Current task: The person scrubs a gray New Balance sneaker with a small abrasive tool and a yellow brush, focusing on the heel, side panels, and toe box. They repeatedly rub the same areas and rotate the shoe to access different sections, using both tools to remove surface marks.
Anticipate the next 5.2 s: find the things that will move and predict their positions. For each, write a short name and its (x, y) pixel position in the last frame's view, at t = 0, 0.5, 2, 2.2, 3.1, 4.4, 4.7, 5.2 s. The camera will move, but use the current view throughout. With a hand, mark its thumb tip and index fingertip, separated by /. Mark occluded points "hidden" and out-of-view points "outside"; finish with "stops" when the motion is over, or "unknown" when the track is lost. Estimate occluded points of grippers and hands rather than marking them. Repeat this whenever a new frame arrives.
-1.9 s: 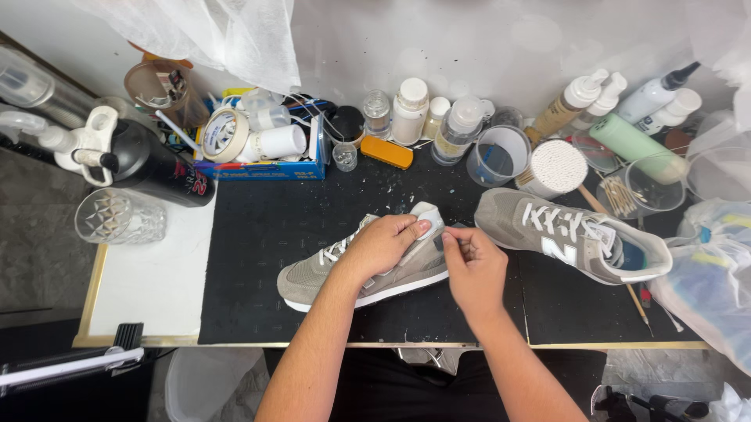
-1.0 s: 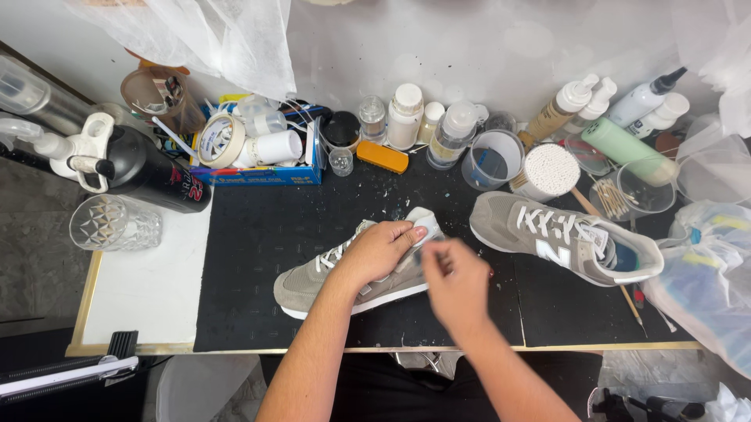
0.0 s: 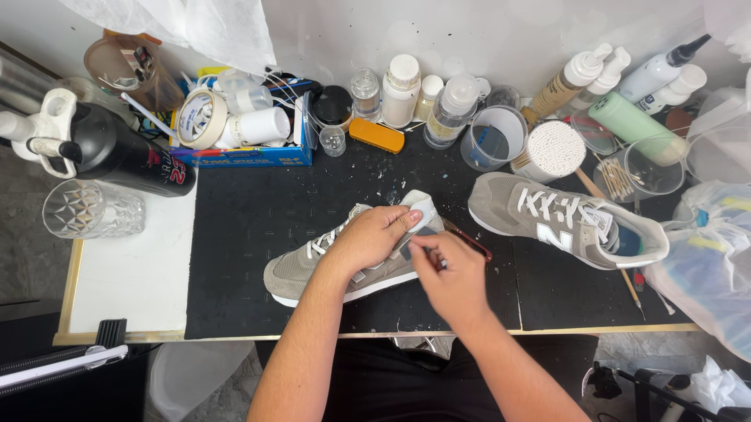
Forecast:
small dark gray abrasive pad: (408, 250) (414, 248) (403, 260) (460, 244) (489, 246) (438, 228) stops
left hand: (418, 214)/(411, 231) (419, 215)/(412, 231) (420, 215)/(415, 230) (418, 220)/(413, 220) (426, 234)/(422, 195) (431, 215)/(434, 197) stops
right hand: (416, 248)/(417, 243) (417, 244)/(420, 243) (394, 276)/(397, 268) (463, 246)/(464, 241) (478, 256)/(487, 245) (432, 250)/(440, 224) (429, 245)/(436, 225) (432, 234)/(436, 218)

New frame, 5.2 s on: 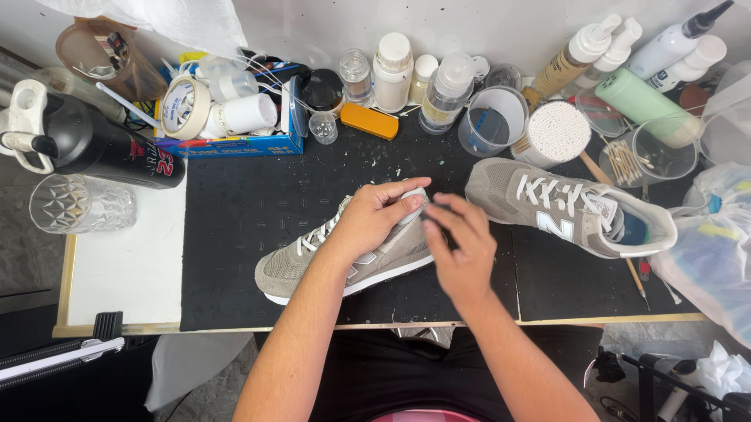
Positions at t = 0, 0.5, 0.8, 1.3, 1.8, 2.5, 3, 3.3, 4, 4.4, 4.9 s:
gray New Balance sneaker: (350, 251) (350, 248) (350, 249) (349, 246) (349, 245) (351, 247) (345, 242) (349, 243) (343, 239) (342, 238) (346, 233)
small dark gray abrasive pad: (428, 215) (435, 202) (435, 207) (438, 201) (435, 203) (398, 254) (413, 240) (404, 252) (413, 215) (407, 215) (391, 232)
left hand: (423, 200)/(429, 182) (422, 199)/(429, 179) (420, 195)/(428, 181) (420, 193)/(428, 178) (419, 194)/(427, 179) (420, 191)/(429, 176) (414, 185)/(423, 173) (417, 184)/(425, 172) (397, 202)/(388, 192) (374, 240)/(378, 202) (371, 229)/(379, 201)
right hand: (426, 223)/(430, 207) (436, 215)/(436, 198) (435, 219)/(432, 205) (438, 216)/(434, 202) (436, 216)/(433, 202) (395, 263)/(389, 252) (398, 249)/(394, 236) (390, 249)/(389, 242) (409, 231)/(408, 216) (407, 228)/(404, 212) (382, 247)/(375, 233)

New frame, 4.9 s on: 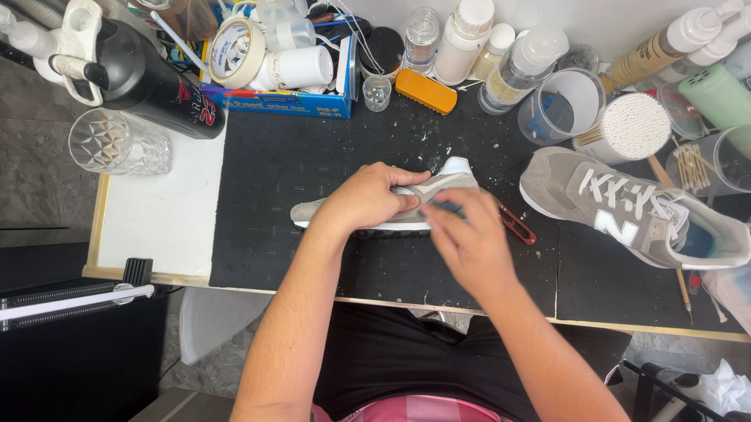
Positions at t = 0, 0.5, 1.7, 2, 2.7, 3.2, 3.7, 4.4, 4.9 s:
small dark gray abrasive pad: (444, 207) (451, 203) (431, 211) (442, 208) (460, 191) (465, 192) (448, 195) (501, 227) (532, 245)
left hand: (417, 203)/(428, 174) (410, 202)/(425, 170) (412, 205)/(426, 172) (406, 205)/(428, 173) (402, 207)/(426, 174) (402, 207)/(427, 173) (402, 205)/(425, 173) (401, 206)/(427, 174) (432, 217)/(428, 169)
right hand: (431, 222)/(427, 206) (436, 211)/(434, 197) (421, 223)/(418, 209) (433, 218)/(428, 205) (444, 204)/(443, 195) (443, 208)/(440, 199) (436, 210)/(431, 199) (445, 205)/(439, 196) (544, 239)/(540, 232)

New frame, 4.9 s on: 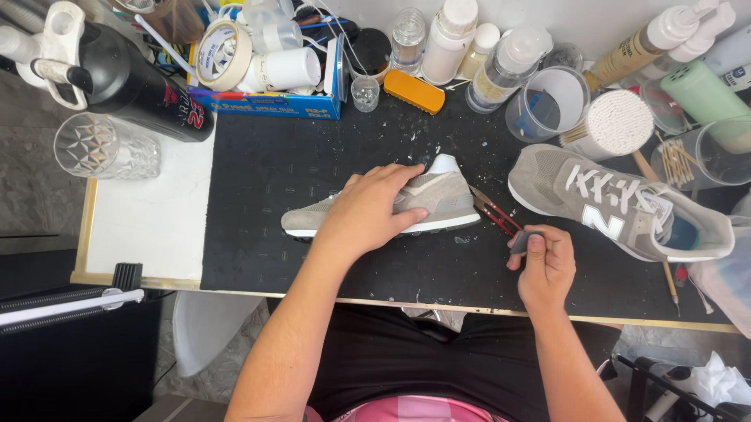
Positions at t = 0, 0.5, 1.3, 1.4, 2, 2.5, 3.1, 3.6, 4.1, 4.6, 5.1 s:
gray New Balance sneaker: (383, 205) (388, 247) (384, 270) (386, 272) (405, 280) (395, 265) (396, 249) (396, 246) stops
small dark gray abrasive pad: (522, 241) (525, 233) (521, 227) (522, 224) (520, 233) (496, 250) (492, 216) hidden hidden hidden hidden
left hand: (423, 215)/(419, 167) (446, 247)/(431, 205) (455, 281)/(431, 247) (474, 272)/(431, 256) (494, 228)/(464, 222) (487, 218)/(466, 214) (480, 192)/(458, 192) stops
right hand: (534, 235)/(530, 228) (524, 236)/(530, 224) (520, 229)/(522, 219) (521, 226)/(525, 216) (517, 234)/(518, 226) (496, 253)/(499, 247) (486, 229)/(489, 218) (481, 232)/(481, 228) (473, 236)/(472, 234) stops

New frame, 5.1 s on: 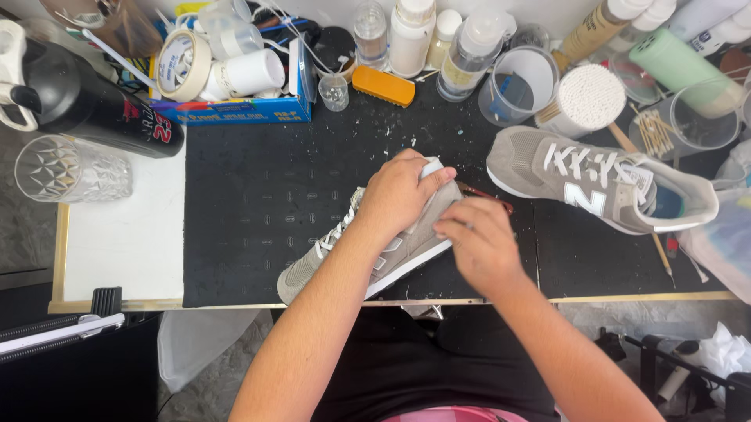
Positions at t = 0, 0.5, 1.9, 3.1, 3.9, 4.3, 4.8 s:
small dark gray abrasive pad: hidden hidden hidden (424, 226) (424, 224) (425, 234) (425, 247)
left hand: (451, 173)/(434, 178) (448, 171)/(433, 176) (450, 173)/(430, 178) (451, 174)/(433, 179) (455, 175)/(415, 180) (450, 171)/(431, 165) (451, 173)/(435, 161)
right hand: (451, 225)/(444, 222) (442, 227)/(436, 221) (440, 222)/(434, 219) (424, 243)/(423, 234) (431, 237)/(429, 232) (435, 229)/(433, 223) (423, 252)/(420, 247)

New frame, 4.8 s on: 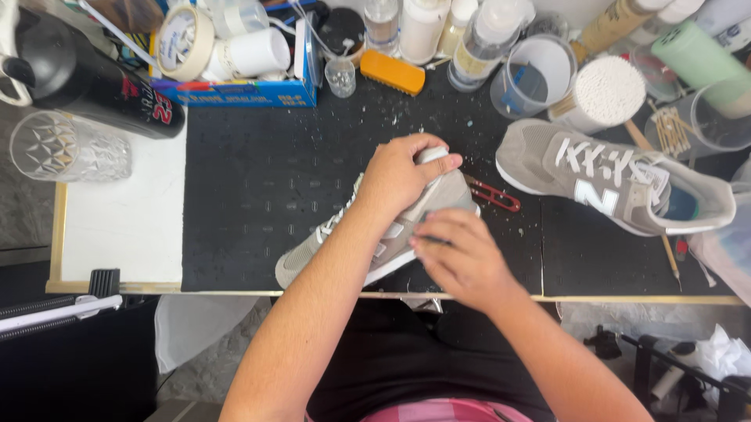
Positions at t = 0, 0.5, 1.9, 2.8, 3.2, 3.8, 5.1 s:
gray New Balance sneaker: (378, 224) (385, 236) (377, 219) (372, 218) (373, 221) (371, 208) (364, 183)
small dark gray abrasive pad: (429, 238) (503, 215) (491, 202) (487, 201) (488, 202) (491, 206) (430, 248)
left hand: (459, 163)/(442, 151) (450, 230)/(475, 176) (427, 208)/(442, 181) (418, 222)/(407, 170) (424, 215)/(411, 164) (425, 213)/(421, 180) (412, 156)/(418, 144)
right hand: (427, 243)/(424, 238) (511, 211)/(507, 203) (484, 207)/(493, 183) (483, 205)/(490, 183) (483, 205)/(490, 185) (485, 206)/(492, 184) (431, 245)/(435, 168)

